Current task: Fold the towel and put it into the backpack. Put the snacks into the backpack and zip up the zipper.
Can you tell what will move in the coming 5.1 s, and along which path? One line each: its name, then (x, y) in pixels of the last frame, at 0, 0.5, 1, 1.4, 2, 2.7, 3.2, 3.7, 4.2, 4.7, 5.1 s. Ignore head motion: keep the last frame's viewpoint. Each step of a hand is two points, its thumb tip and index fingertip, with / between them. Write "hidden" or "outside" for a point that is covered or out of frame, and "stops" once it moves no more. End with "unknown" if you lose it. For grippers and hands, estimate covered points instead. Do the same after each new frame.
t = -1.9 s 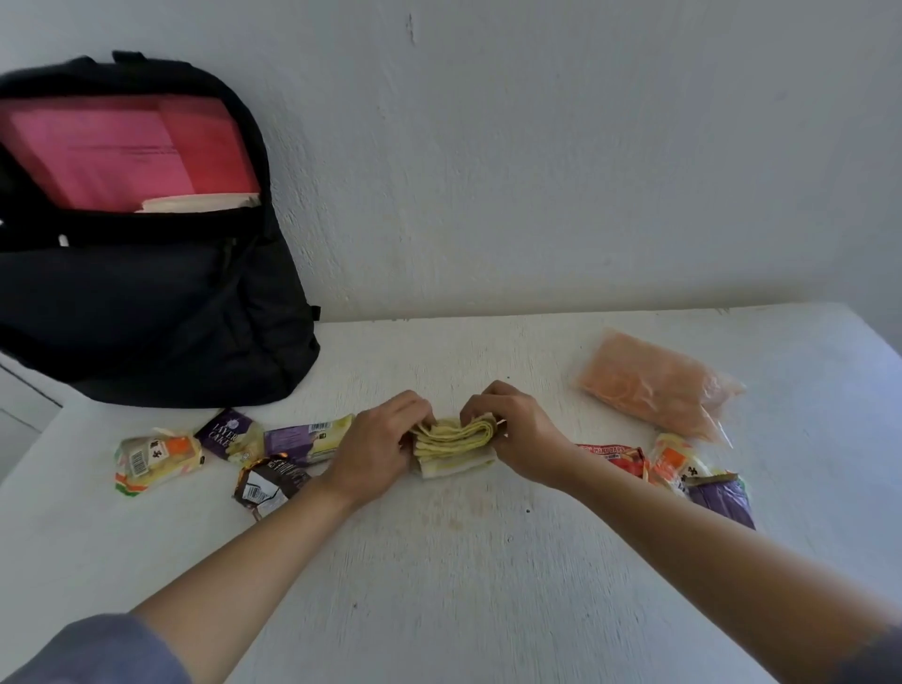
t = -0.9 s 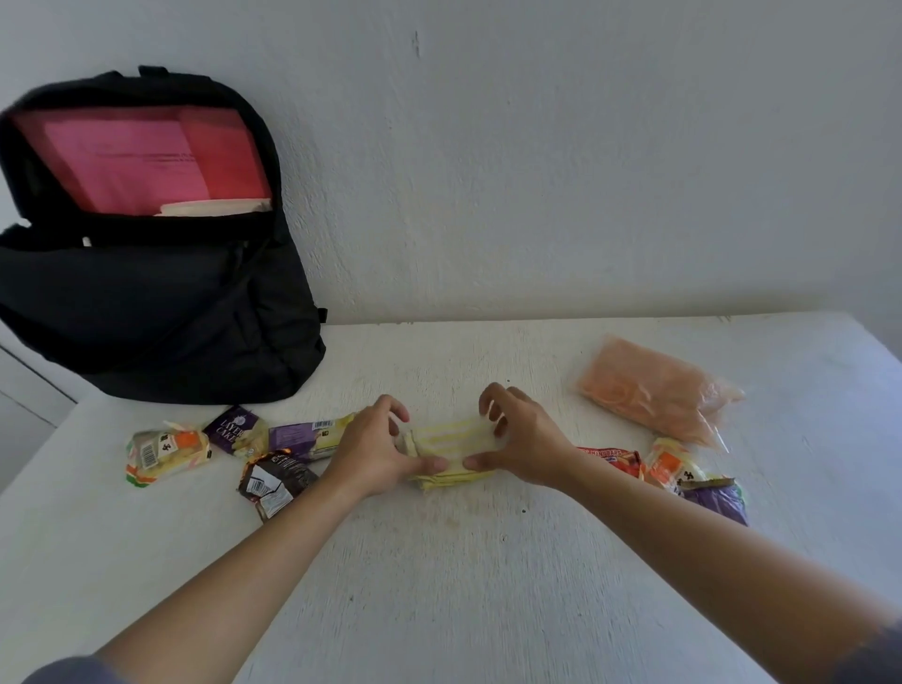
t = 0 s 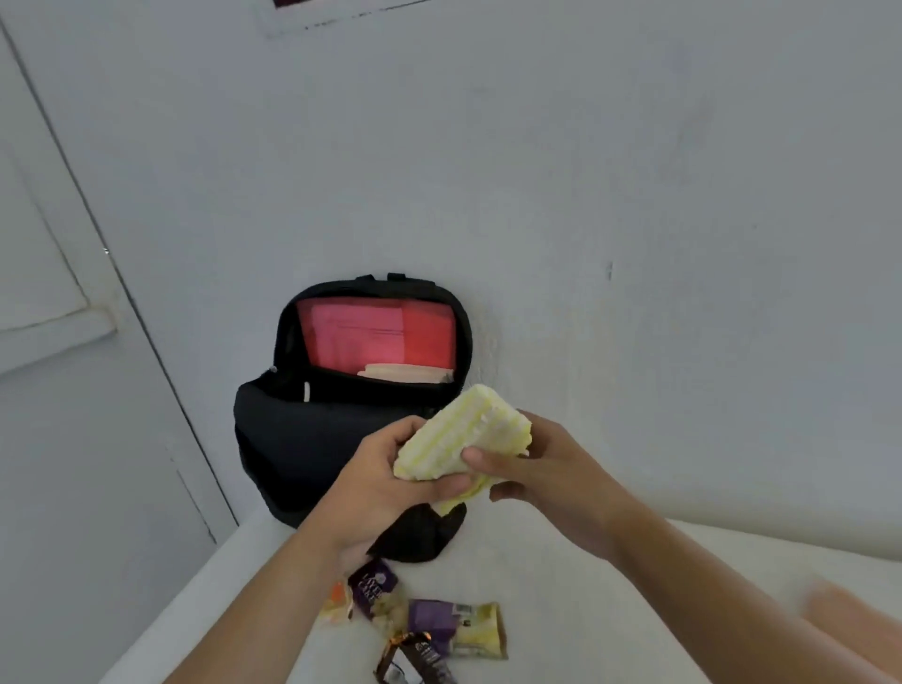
yellow striped towel: (462, 440) (361, 326) (345, 330) (344, 331) (337, 338) (333, 356) (333, 356) (333, 356) (333, 356) hidden hidden
black backpack: (352, 420) (352, 420) (352, 420) (352, 420) (352, 420) (352, 420) (358, 415) (341, 410) (322, 410) (315, 391) (322, 385)
left hand: (467, 489)/(453, 447) (335, 360)/(340, 348) (323, 383)/(317, 382) (325, 379)/(329, 374) (328, 366)/(334, 352) (323, 371)/(318, 336) (251, 379)/(266, 380) (265, 369)/(271, 382) (259, 363)/(246, 371) (268, 294)/(257, 301) (276, 276)/(283, 292)
right hand: (467, 454)/(461, 430) (348, 335)/(363, 316) (336, 338)/(344, 324) (337, 339)/(346, 328) (334, 349)/(336, 336) (357, 366)/(341, 369) (279, 443)/(278, 433) (232, 447)/(248, 443) (241, 393)/(245, 393) (283, 260)/(287, 267) (251, 287)/(275, 294)

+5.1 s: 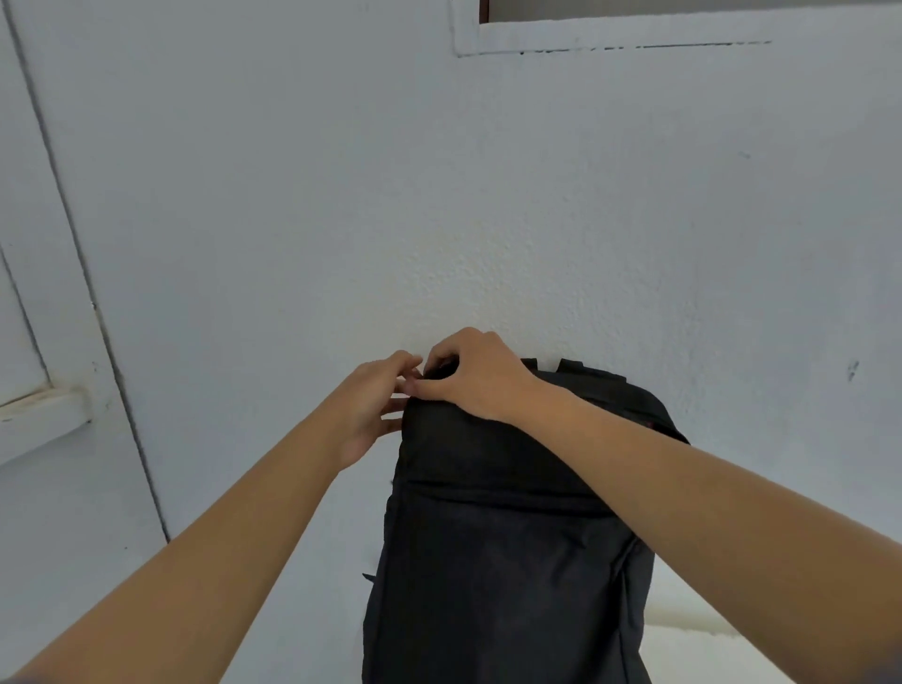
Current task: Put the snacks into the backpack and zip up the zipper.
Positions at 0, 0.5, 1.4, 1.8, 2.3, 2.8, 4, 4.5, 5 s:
black backpack: (519, 529) (516, 541) (542, 561) (547, 562) (552, 559) (540, 560) (563, 566) (566, 567) (569, 561)
left hand: (420, 361)/(430, 383) (437, 398)/(445, 394) (531, 427)/(487, 366) (559, 400)/(546, 375) (666, 386)/(655, 387) (584, 417)/(572, 377) (665, 540)/(632, 520) (719, 515)/(666, 481) (669, 469)/(647, 481)
right hand: (399, 380)/(421, 387) (436, 366)/(443, 383) (698, 417)/(701, 421) (695, 411)/(694, 420) (718, 410)/(710, 426) (668, 544)/(678, 522) (678, 483)/(698, 534) (713, 493)/(737, 533) (675, 503)/(682, 467)

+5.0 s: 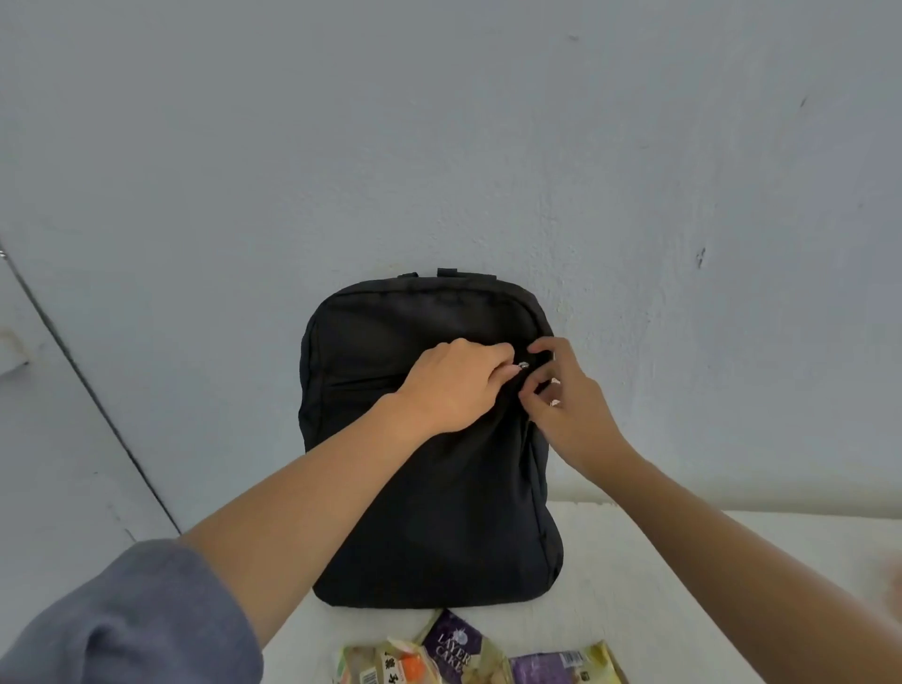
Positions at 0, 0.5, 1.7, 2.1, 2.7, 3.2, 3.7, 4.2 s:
black backpack: (431, 443) (430, 446) (401, 463) (420, 444) (417, 450) (413, 450) (426, 433) (430, 440)
purple and yellow snack packet: (567, 667) (567, 667) (567, 667) (567, 667) (567, 667) (567, 667) (563, 673) (540, 566)
left hand: (515, 358)/(497, 371) (395, 354)/(385, 378) (389, 463)/(376, 483) (414, 410)/(407, 435) (377, 419)/(398, 422) (409, 481)/(418, 448) (437, 493)/(434, 464) (429, 497)/(437, 465)
right hand: (522, 388)/(528, 356) (520, 382)/(516, 367) (412, 476)/(487, 474) (439, 496)/(459, 438) (421, 459)/(463, 475) (509, 458)/(500, 436) (587, 681)/(570, 639) (557, 581)/(565, 581)

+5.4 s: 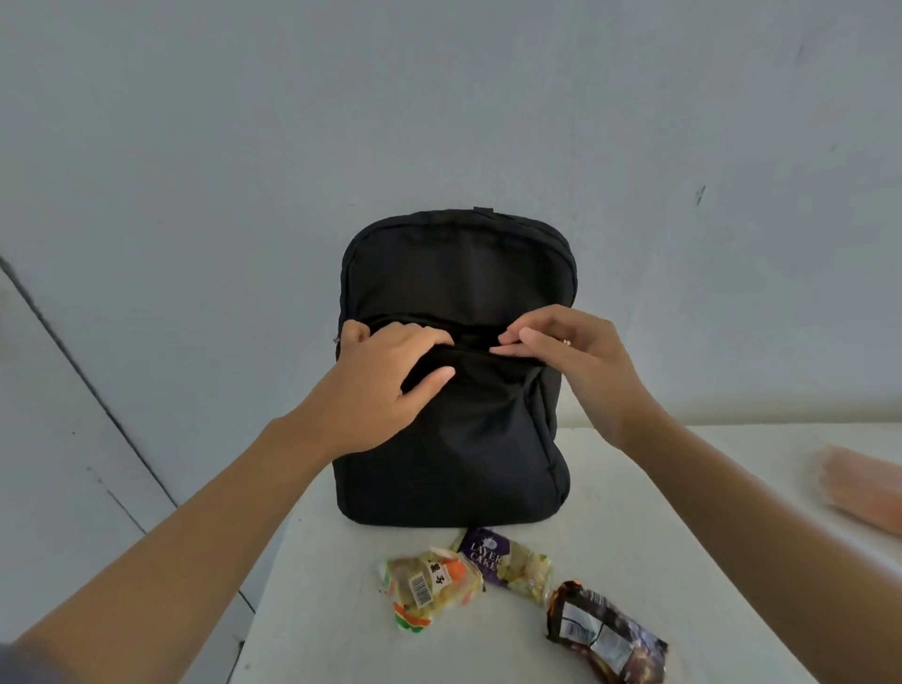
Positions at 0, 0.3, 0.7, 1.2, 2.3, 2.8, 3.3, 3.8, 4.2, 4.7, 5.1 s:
black backpack: (454, 369) (463, 364) (471, 362) (472, 362) (469, 372) (477, 364) (477, 364) (477, 364) (477, 364) (468, 364) (469, 368)
purple and yellow snack packet: (505, 561) (505, 561) (502, 562) (492, 369) hidden hidden hidden hidden hidden hidden hidden
clear orange and green snack packet: (430, 585) (430, 585) (430, 585) (430, 585) (430, 585) (430, 585) (452, 592) (448, 540) (424, 254) (425, 333) hidden
dark brown snack packet: (606, 637) (606, 637) (606, 637) (606, 637) (606, 637) (606, 637) (608, 647) (586, 529) (544, 257) (493, 319) hidden
left hand: (449, 364)/(451, 344) (448, 366)/(443, 350) (427, 387)/(430, 361) (429, 362)/(426, 352) (458, 356)/(434, 371) (431, 514)/(440, 506) (470, 598)/(458, 546) (463, 531)/(443, 505) (428, 256)/(424, 220) (423, 337)/(420, 347) (449, 365)/(438, 378)
right hand: (527, 332)/(511, 335) (539, 425)/(539, 447) (509, 593)/(506, 549) (495, 388)/(503, 355) (471, 364)/(497, 391) (545, 469)/(541, 472) (559, 636)/(564, 592) (550, 485)/(557, 478) (531, 264)/(553, 215) (495, 335)/(478, 317) (483, 357)/(503, 380)

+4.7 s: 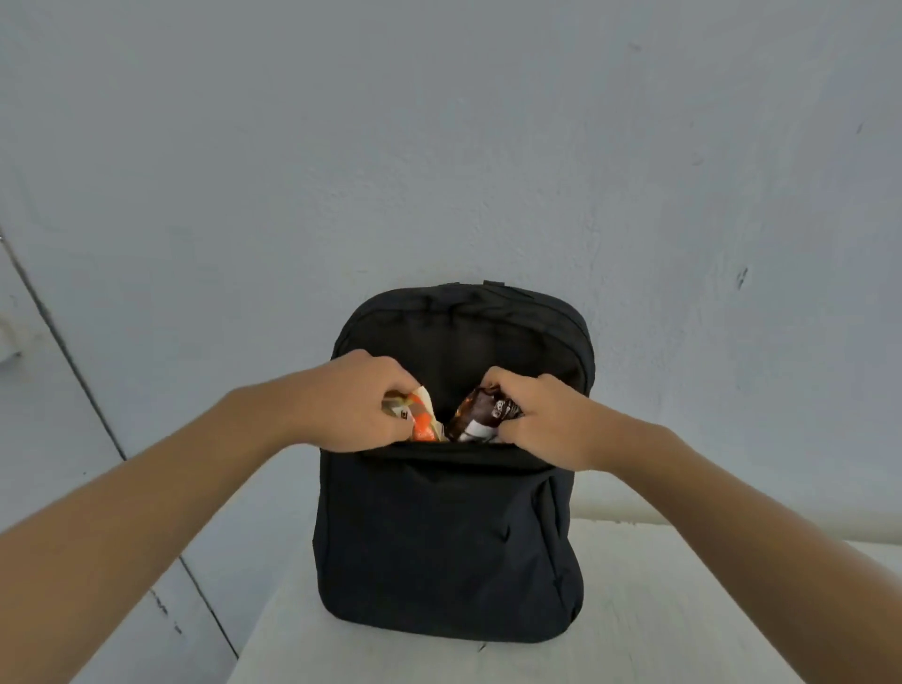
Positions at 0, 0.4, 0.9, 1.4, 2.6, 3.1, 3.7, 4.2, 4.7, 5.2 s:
black backpack: (454, 463) (455, 467) (447, 471) (441, 476) (591, 496) (591, 496) (591, 496) (591, 496) (452, 454) (454, 453)
small red snack packet: hidden hidden hidden hidden outside outside outside (516, 446) (438, 429) hidden
small red snack packet: hidden hidden hidden hidden outside outside outside (596, 469) (486, 424) hidden
left hand: (412, 421)/(407, 434) (431, 464)/(424, 469) (436, 481)/(442, 476) (466, 433)/(468, 435) outside outside outside (453, 445)/(443, 433) (432, 438)/(425, 442) (458, 472)/(469, 463)
right hand: (494, 424)/(476, 402) (474, 452)/(499, 476) (466, 508)/(462, 488) (528, 464)/(521, 446) outside outside (901, 681)/(886, 668) (602, 451)/(584, 447) (499, 412)/(488, 419) (471, 476)/(495, 480)

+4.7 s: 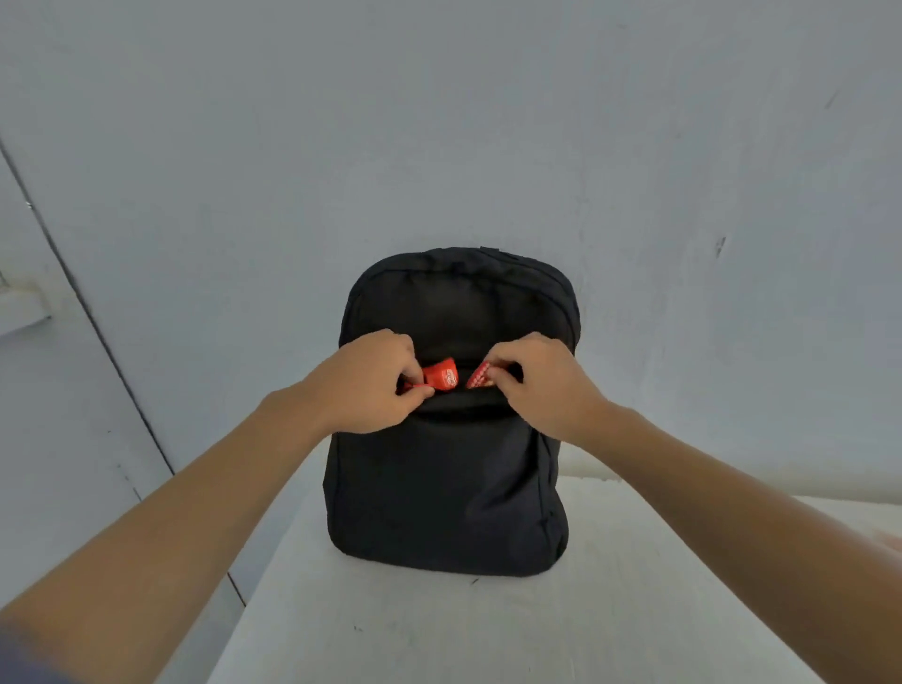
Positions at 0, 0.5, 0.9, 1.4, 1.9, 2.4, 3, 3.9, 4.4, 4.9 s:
black backpack: (451, 412) (453, 412) (448, 409) (433, 416) stops
clear orange and green snack packet: outside outside outside outside outside outside outside outside (614, 397) (485, 347)
purple and yellow snack packet: outside outside outside outside outside outside outside outside (665, 421) (534, 323)
left hand: (431, 387)/(425, 392) (454, 413)/(465, 409) (462, 405)/(454, 402) (520, 373)/(520, 368) (817, 561)/(823, 572) outside outside (827, 588)/(780, 542) (544, 396)/(513, 365) (460, 372)/(462, 356)
right hand: (492, 364)/(482, 372) (465, 417)/(488, 424) (469, 441)/(500, 431) (565, 347)/(565, 356) outside outside outside outside (644, 399)/(646, 369) (522, 312)/(540, 281)

